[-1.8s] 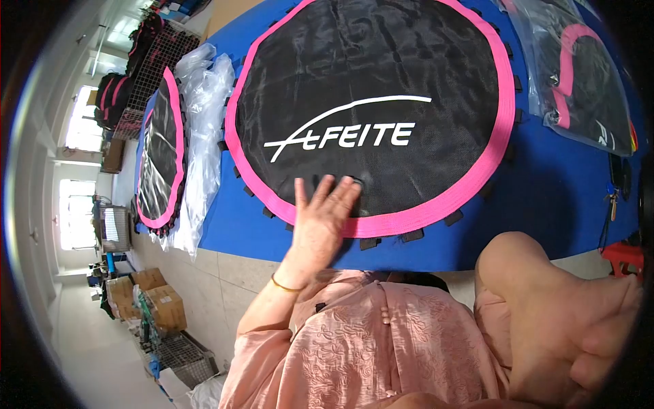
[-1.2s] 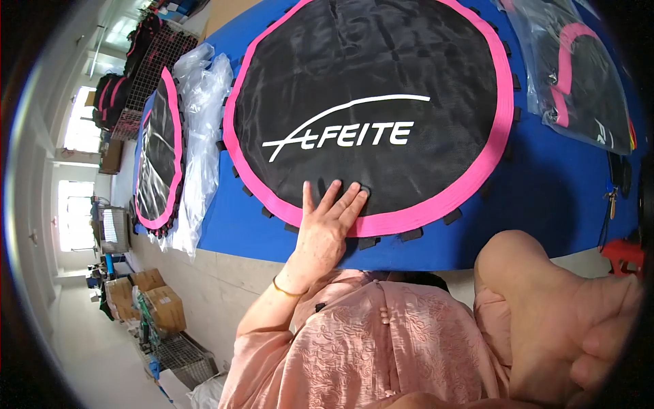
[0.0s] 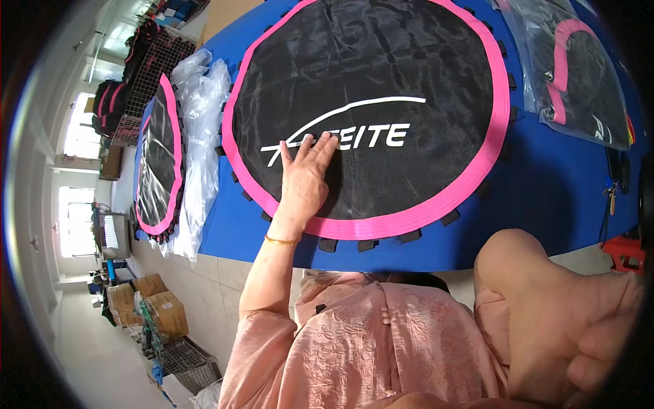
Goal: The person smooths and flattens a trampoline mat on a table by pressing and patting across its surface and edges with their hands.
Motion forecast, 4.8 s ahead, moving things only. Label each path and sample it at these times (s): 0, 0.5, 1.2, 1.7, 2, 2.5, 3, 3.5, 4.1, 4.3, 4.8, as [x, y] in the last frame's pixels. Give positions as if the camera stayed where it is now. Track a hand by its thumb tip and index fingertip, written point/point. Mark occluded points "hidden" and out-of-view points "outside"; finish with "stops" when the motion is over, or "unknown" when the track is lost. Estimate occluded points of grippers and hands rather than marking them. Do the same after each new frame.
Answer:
left hand: [315, 173]/[334, 136] [343, 228]/[363, 193] [272, 210]/[278, 176] [346, 234]/[352, 202] [353, 230]/[355, 200] [323, 228]/[318, 195] [292, 210]/[265, 191] stops

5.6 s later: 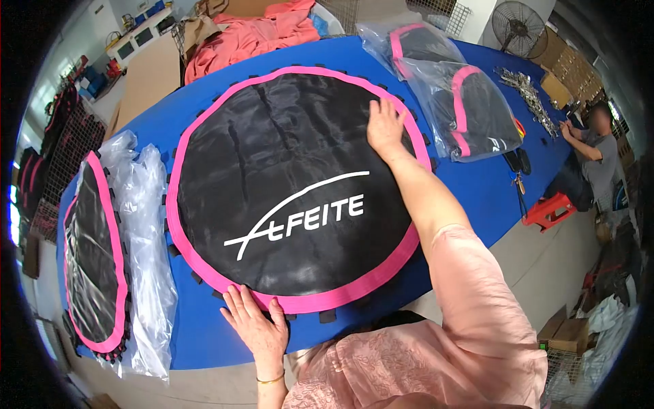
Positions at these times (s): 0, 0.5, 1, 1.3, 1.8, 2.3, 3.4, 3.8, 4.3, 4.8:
right hand: [375, 117]/[375, 101] [270, 145]/[268, 130] [325, 126]/[323, 112] [386, 117]/[386, 103] [384, 116]/[384, 104] [281, 150]/[280, 132] [404, 121]/[402, 106] [395, 146]/[387, 125] [337, 228]/[317, 215] [296, 162]/[277, 146]

